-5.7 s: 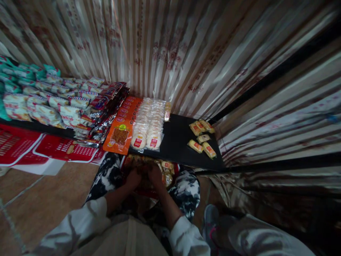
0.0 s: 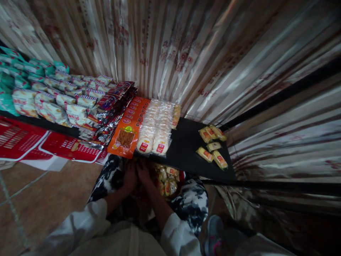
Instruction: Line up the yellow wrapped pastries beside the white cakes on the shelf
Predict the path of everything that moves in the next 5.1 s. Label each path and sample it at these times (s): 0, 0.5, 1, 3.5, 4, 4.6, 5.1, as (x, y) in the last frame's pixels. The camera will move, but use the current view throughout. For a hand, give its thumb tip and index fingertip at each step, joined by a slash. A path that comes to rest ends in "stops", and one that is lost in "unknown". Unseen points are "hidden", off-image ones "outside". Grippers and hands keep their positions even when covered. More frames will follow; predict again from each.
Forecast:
yellow wrapped pastry: hidden hidden (160, 171) (175, 125) stops
left hand: (135, 170)/(137, 160) (137, 174)/(140, 167) (153, 169)/(157, 162) unknown
right hand: (138, 165)/(139, 158) (149, 170)/(149, 167) (167, 177)/(165, 172) unknown

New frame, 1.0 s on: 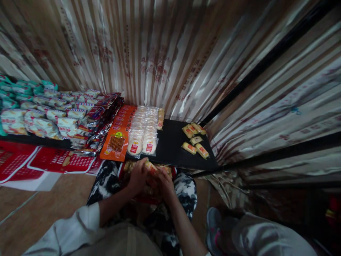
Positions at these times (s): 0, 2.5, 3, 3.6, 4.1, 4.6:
yellow wrapped pastry: (151, 169) (161, 126) stops

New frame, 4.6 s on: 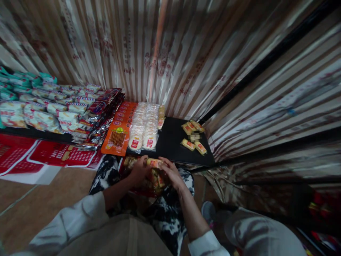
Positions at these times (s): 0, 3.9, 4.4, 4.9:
yellow wrapped pastry: (155, 164) (160, 127) stops
left hand: (150, 166)/(149, 157) (130, 166)/(132, 163) (133, 167)/(133, 167) (140, 166)/(140, 170)
right hand: (160, 164)/(158, 159) (136, 168)/(132, 163) (138, 170)/(133, 166) (145, 173)/(143, 167)

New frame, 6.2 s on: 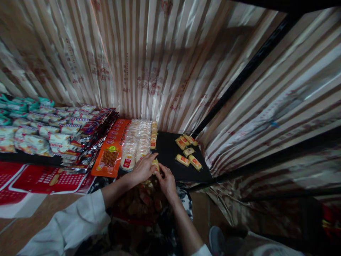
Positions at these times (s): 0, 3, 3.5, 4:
yellow wrapped pastry: (156, 165) hidden hidden (154, 145)
right hand: (156, 171)/(156, 164) (160, 130)/(155, 129) (159, 124)/(153, 124) (173, 139)/(167, 137)

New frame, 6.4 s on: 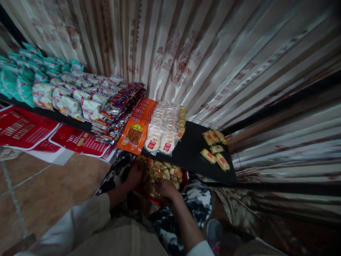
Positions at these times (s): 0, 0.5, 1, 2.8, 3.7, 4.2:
yellow wrapped pastry: hidden hidden hidden (179, 166) (188, 137) (185, 137)
right hand: (155, 186)/(156, 186) (144, 157)/(141, 154) (146, 160)/(143, 158) (186, 170)/(183, 163) (185, 140)/(186, 134) (182, 140)/(183, 135)

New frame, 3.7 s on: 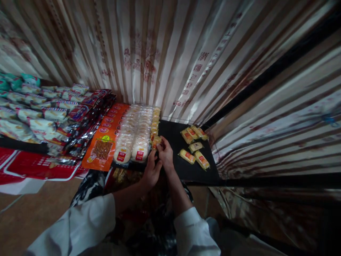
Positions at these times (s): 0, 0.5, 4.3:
right hand: (158, 144)/(160, 137) (155, 144)/(158, 138) (157, 168)/(160, 161)

